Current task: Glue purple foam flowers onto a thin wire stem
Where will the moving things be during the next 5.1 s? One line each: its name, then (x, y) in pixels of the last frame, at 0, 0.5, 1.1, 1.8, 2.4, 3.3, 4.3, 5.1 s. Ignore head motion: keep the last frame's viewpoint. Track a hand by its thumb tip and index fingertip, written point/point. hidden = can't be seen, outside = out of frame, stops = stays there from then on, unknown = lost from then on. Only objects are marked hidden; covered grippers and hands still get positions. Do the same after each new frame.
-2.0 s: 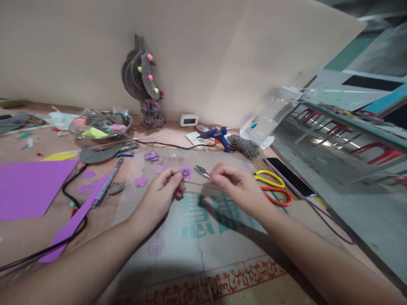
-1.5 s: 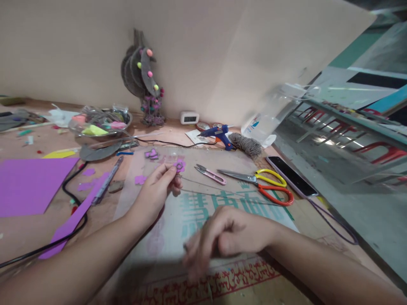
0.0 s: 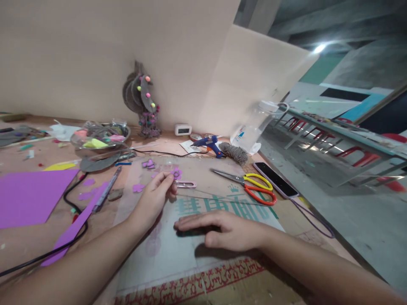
layered purple foam flower: (176, 174) (179, 176) (180, 177) (179, 176) (181, 178) stops
thin grey twine stem: (207, 192) (189, 189) (193, 188) (202, 175) (204, 175) (206, 176) (208, 177) (209, 178)
right hand: (203, 244)/(176, 228) (192, 192)/(191, 173) (203, 183)/(200, 186) (195, 193)/(190, 197) (190, 206)/(189, 197) (203, 241)/(180, 246) (198, 228)/(185, 199) (194, 223)/(189, 192)

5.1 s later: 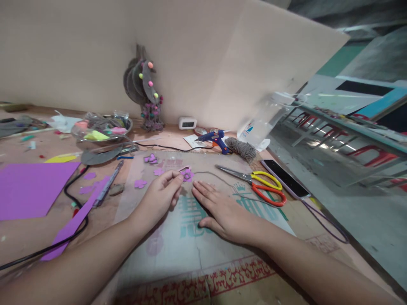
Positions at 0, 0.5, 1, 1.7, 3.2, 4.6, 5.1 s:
blue hot glue gun: (214, 138) (214, 138) (214, 138) (214, 138) (231, 139) (221, 182) (222, 183)
thin grey twine stem: (216, 175) (216, 174) (216, 176) (243, 192) (212, 176) (201, 170) (203, 170)

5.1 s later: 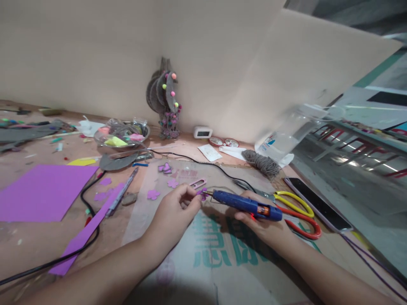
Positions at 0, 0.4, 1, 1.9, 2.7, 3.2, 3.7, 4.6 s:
blue hot glue gun: (246, 206) (247, 204) (248, 203) (247, 201) (247, 202) (247, 203) (247, 201) (230, 149)
thin grey twine stem: (224, 187) (224, 186) (220, 186) (219, 185) (218, 186) (221, 186) (223, 186) (236, 192)
right hand: (231, 211)/(238, 210) (232, 209)/(240, 210) (233, 207)/(241, 209) (234, 205)/(242, 209) (233, 207)/(241, 209) (232, 207)/(242, 211) (233, 207)/(240, 209) (229, 151)/(231, 153)

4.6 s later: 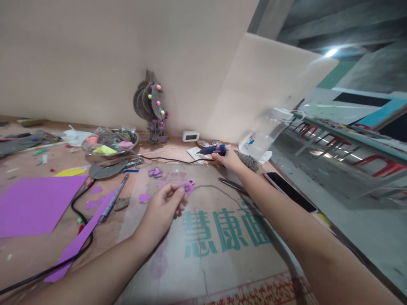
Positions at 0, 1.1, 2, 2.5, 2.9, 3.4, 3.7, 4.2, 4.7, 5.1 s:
layered purple foam flower: (188, 187) (186, 187) (197, 199) (198, 204) (198, 205) (199, 206) (198, 205) (199, 205) (196, 199) (194, 193)
thin grey twine stem: (218, 189) (204, 188) (203, 199) (201, 199) (202, 201) (202, 201) (202, 202) (203, 202) (208, 201) (198, 201)
left hand: (189, 191)/(187, 199) (183, 185)/(183, 194) (194, 197)/(195, 202) (196, 202)/(196, 206) (195, 204)/(197, 209) (196, 205)/(198, 209) (196, 206)/(198, 209) (197, 205)/(198, 209) (194, 198)/(194, 204) (193, 193)/(193, 199)
right hand: (213, 153)/(216, 155) (209, 190)/(207, 190) (205, 196)/(202, 198) (207, 197)/(201, 196) (207, 198)/(204, 201) (205, 202)/(201, 199) (204, 207)/(200, 202) (207, 205)/(202, 197) (216, 194)/(212, 196) (201, 201)/(202, 204)

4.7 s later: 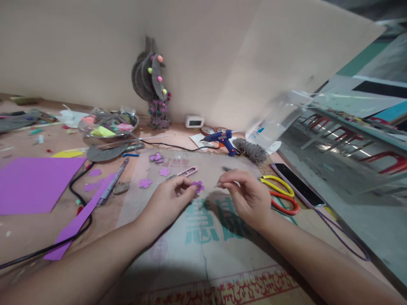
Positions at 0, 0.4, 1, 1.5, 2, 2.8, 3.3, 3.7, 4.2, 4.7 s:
layered purple foam flower: (199, 186) (197, 181) (199, 180) (198, 181) (203, 178) (200, 181) (192, 175) (198, 187) (200, 191) (201, 191)
thin grey twine stem: (212, 189) (202, 189) (200, 188) (259, 205) (260, 206) (259, 205) (196, 190) (205, 190) stops
left hand: (197, 186)/(197, 191) (196, 181)/(196, 187) (195, 180)/(196, 187) (198, 184)/(197, 197) (198, 192)/(198, 195) (197, 189)/(197, 180) (190, 176)/(187, 180) (196, 185)/(196, 182) (198, 188)/(200, 190) (199, 189)/(202, 190)
right hand: (222, 183)/(217, 184) (204, 189)/(205, 192) (200, 183)/(202, 187) (202, 185)/(203, 189) (205, 180)/(208, 183) (203, 183)/(204, 185) (202, 192)/(198, 194) (212, 185)/(207, 187) (210, 188)/(204, 188) (211, 189)/(203, 186)

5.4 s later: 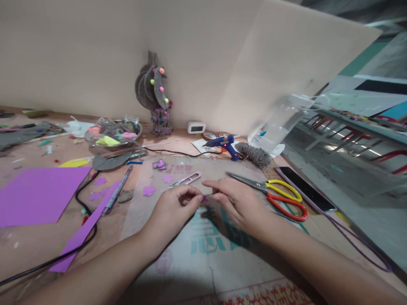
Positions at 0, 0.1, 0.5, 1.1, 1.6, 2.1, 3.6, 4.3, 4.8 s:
thin grey twine stem: (209, 196) (209, 195) (211, 188) (208, 189) (203, 200) (203, 200) (272, 214) (272, 216) (274, 218)
left hand: (201, 196)/(204, 199) (200, 194)/(202, 197) (199, 191)/(198, 194) (199, 190)/(197, 193) (198, 190)/(198, 193) (199, 189)/(200, 192) (199, 189)/(200, 194) (200, 190)/(201, 196) (201, 191)/(203, 194)
right hand: (213, 194)/(204, 185) (215, 189)/(209, 180) (236, 175)/(230, 175) (226, 176)/(227, 179) (207, 190)/(202, 178) (207, 188)/(198, 188) (205, 189)/(204, 197) stops

